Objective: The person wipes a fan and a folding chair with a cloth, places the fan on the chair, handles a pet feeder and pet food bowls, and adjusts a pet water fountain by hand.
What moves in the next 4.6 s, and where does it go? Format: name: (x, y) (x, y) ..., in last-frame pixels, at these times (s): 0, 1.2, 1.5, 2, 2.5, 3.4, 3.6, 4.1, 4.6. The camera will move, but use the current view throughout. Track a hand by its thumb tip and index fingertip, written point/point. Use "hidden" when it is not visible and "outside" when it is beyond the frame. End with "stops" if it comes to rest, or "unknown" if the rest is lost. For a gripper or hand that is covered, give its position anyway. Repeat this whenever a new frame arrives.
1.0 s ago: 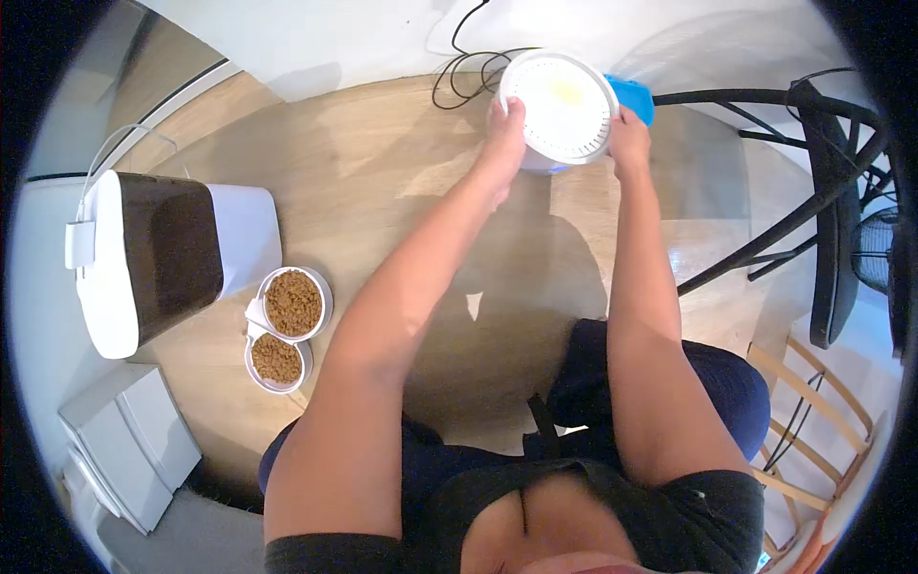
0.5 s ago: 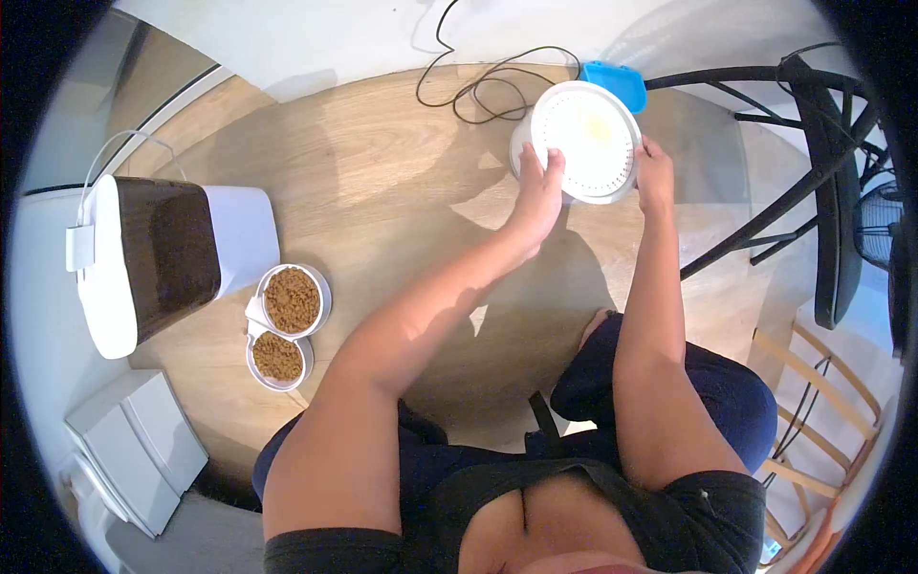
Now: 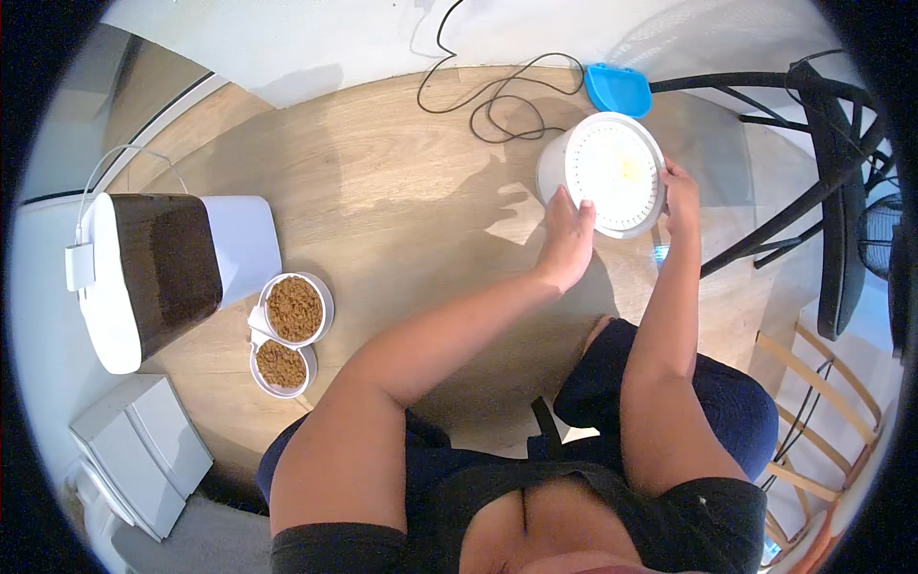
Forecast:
left hand: (587, 194)/(562, 186) (531, 210)/(533, 177) (454, 200)/(440, 182) (442, 209)/(425, 190) (444, 211)/(426, 194) (442, 211)/(428, 186) stops
right hand: (662, 168)/(657, 158) (445, 120)/(448, 96) (455, 79)/(466, 78) outside/(368, 19) (382, 45)/(375, 53) (418, 87)/(457, 70) (423, 78)/(464, 63) (405, 151)/(406, 136) (527, 113)/(550, 121)

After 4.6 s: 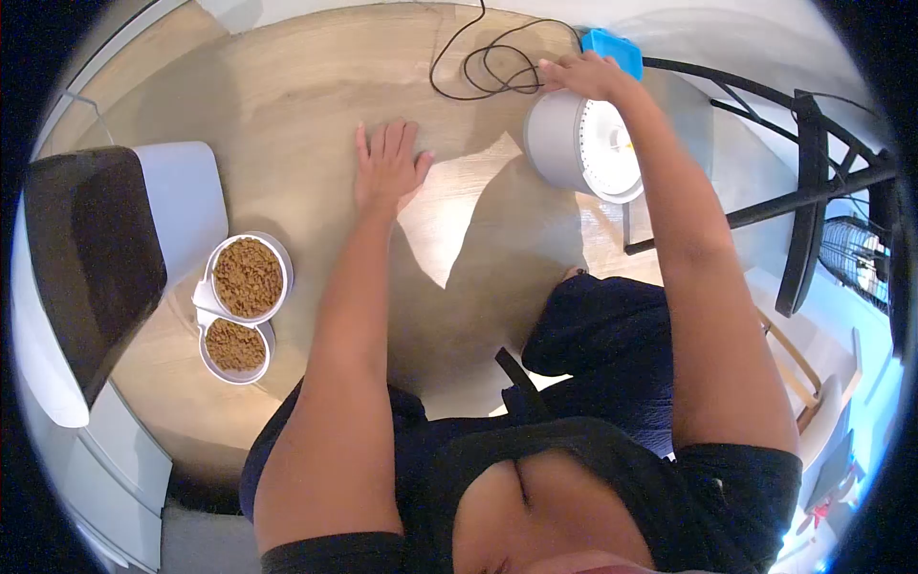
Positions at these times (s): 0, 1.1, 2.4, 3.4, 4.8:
right hand: (538, 65)/(553, 76) (570, 53)/(577, 59) (472, 113)/(472, 113) unknown

